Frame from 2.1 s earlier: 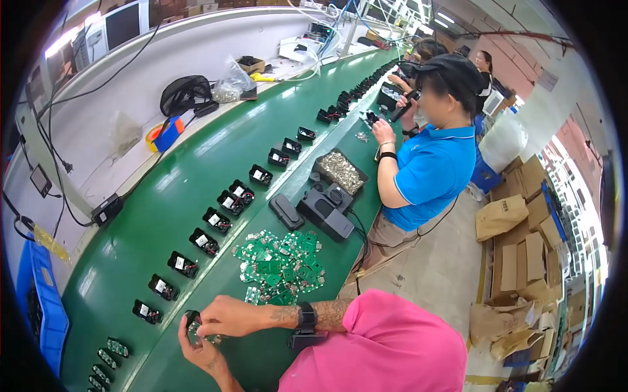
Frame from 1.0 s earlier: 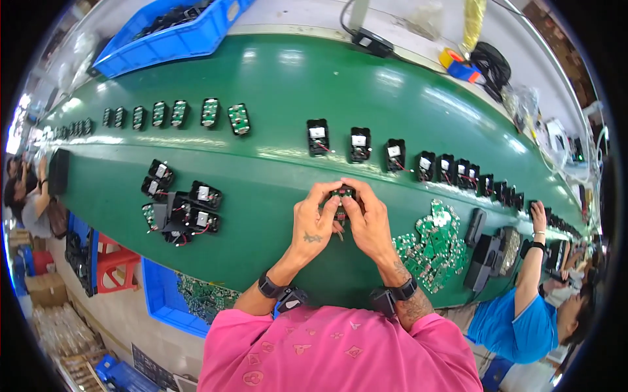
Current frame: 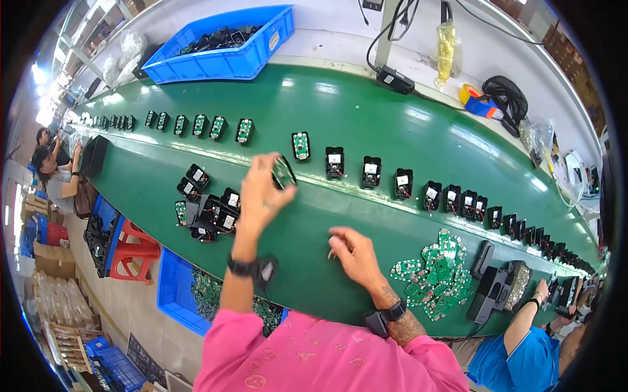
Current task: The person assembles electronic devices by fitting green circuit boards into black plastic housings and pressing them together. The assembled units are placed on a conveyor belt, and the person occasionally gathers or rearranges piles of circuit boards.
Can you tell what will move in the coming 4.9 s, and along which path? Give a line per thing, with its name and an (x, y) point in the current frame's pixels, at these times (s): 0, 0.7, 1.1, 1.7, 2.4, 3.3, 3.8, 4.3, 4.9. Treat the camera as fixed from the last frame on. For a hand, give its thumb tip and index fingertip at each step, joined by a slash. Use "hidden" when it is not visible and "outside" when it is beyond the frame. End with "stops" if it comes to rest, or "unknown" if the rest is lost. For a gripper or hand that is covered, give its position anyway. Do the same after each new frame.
black housing with green circuit board: (283, 172) (363, 242) (336, 216) (279, 135) stops
black plastic housing with wires: (335, 162) (335, 162) (335, 162) (335, 162) (349, 147) (284, 202) stops
black plastic housing with wires: (371, 171) (371, 171) (371, 171) (371, 171) (371, 171) (395, 175) (398, 228) (389, 228) (378, 238)
green circuit board: hidden hidden hidden hidden hidden (441, 264) (413, 253) (400, 244) (384, 253)
left hand: (289, 188)/(277, 158) (351, 242)/(354, 223) (320, 205)/(324, 193) (329, 162)/(320, 127) (351, 160)/(348, 130) (403, 195)/(411, 171) (406, 245)/(412, 240) (393, 240)/(406, 230) (394, 252)/(388, 223)
right hand: (332, 245)/(330, 230) (365, 242)/(362, 224) (347, 230)/(347, 211) (413, 300)/(409, 292) (447, 280)/(453, 269) (437, 269)/(441, 258) (420, 256)/(424, 246) (405, 247)/(406, 239) (392, 255)/(394, 248)

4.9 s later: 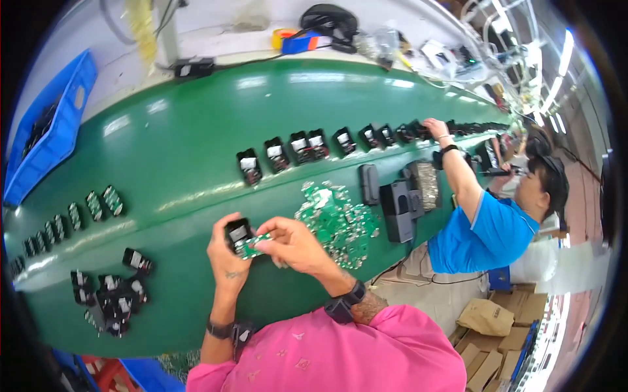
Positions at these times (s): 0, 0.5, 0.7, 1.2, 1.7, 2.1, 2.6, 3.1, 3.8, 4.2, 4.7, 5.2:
black plastic housing with wires: (238, 235) (263, 224) (264, 227) (265, 226) (251, 224) (249, 231) (246, 221) (254, 227) (249, 226) (250, 223) (271, 222) (256, 227)
green circuit board: (253, 246) (264, 232) (262, 234) (258, 233) (252, 231) (252, 235) (254, 224) (257, 236) (250, 233) (254, 228) (271, 220) (255, 224)
left hand: (265, 238)/(241, 214) (271, 237)/(262, 204) (269, 234)/(264, 205) (270, 231)/(263, 204) (261, 235)/(253, 203) (263, 241)/(263, 209) (251, 231)/(237, 202) (267, 241)/(249, 208) (253, 229)/(242, 207) (246, 234)/(241, 205) (267, 235)/(262, 206) (254, 227)/(253, 212)
right hand: (262, 244)/(261, 234) (279, 231)/(277, 218) (280, 231)/(276, 219) (269, 230)/(265, 223) (276, 233)/(276, 233) (278, 238)/(279, 237) (264, 228)/(269, 224) (260, 240)/(263, 241) (260, 238)/(262, 243) (262, 233)/(267, 242) (278, 226)/(289, 232) (263, 225)/(256, 206)

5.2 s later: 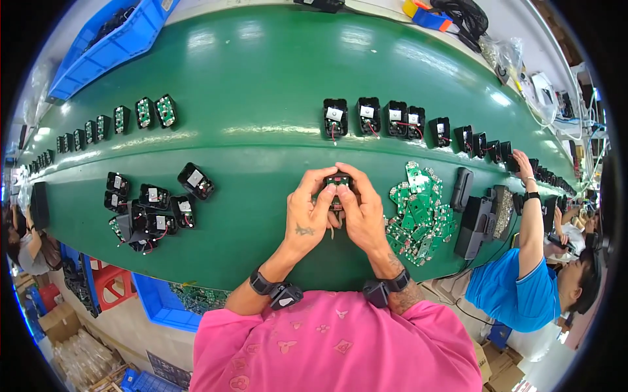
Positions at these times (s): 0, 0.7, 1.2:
black plastic housing with wires: (337, 190) (287, 136) (253, 102)
black plastic housing with wires: (336, 118) (336, 118) (333, 146)
green circuit board: (337, 187) (287, 135) (253, 101)
left hand: (330, 188)/(333, 172) (276, 122)/(266, 79) (345, 163)/(347, 131)
right hand: (340, 188)/(338, 166) (419, 216)/(431, 203) (422, 207)/(430, 201)

